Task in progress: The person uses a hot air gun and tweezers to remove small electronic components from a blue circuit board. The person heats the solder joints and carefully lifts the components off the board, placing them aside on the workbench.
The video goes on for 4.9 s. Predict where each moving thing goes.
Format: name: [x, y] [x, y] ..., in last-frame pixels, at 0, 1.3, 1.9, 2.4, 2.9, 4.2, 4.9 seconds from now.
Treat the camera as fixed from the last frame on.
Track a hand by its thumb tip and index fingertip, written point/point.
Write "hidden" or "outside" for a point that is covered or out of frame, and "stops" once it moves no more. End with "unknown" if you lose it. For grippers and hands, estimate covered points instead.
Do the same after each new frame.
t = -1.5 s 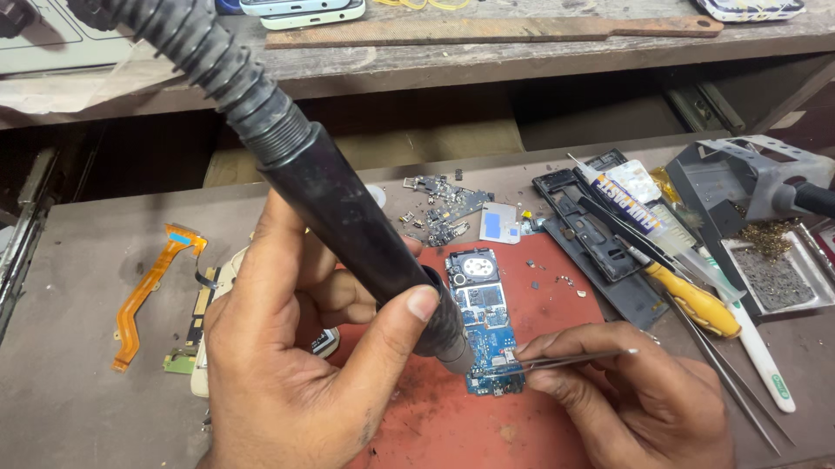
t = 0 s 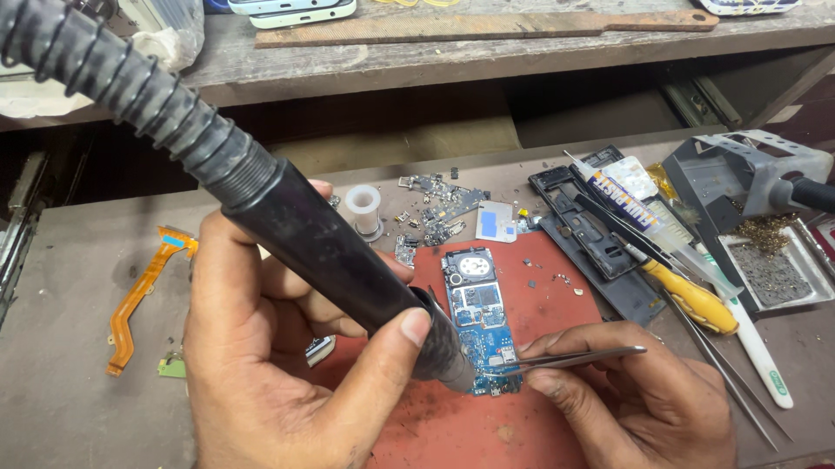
black hot air gun with ribbed hose: [333, 261] [318, 282] [337, 303] [344, 360] [303, 298] [308, 266] [306, 264]
metal tweezers: [561, 361] [558, 359] [563, 354] [565, 352] [558, 352] [554, 374] [537, 361]
left hand: [408, 314]/[318, 205] [398, 318]/[289, 216] [428, 340]/[316, 240] [437, 362]/[362, 319] [396, 328]/[273, 229] [380, 292]/[281, 189] [378, 292]/[276, 189]
right hand: [541, 373]/[551, 348] [535, 375]/[547, 348] [537, 373]/[551, 346] [543, 373]/[552, 348] [535, 374]/[547, 346] [527, 382]/[545, 358] [540, 375]/[546, 344]

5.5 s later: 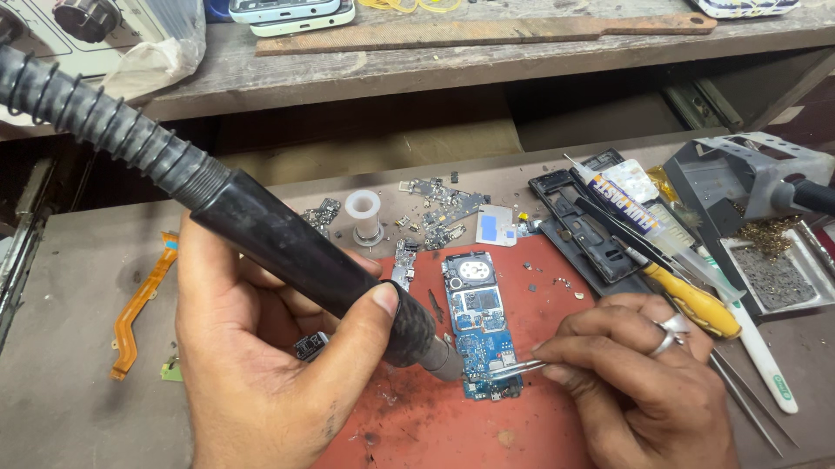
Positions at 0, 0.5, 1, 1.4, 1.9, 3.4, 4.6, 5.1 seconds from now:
metal tweezers: [538, 365] [538, 352] [524, 391] [515, 386] [530, 381] [529, 355] stops
left hand: [377, 292]/[279, 196] [380, 293]/[278, 191] [372, 291]/[271, 191] [369, 287]/[269, 188] [365, 285]/[263, 188] [369, 284]/[274, 197] stops
right hand: [545, 368]/[547, 354] [560, 353]/[547, 344] [520, 411]/[530, 390] [503, 417]/[525, 384] [530, 389]/[539, 368] [534, 362]/[543, 346] stops

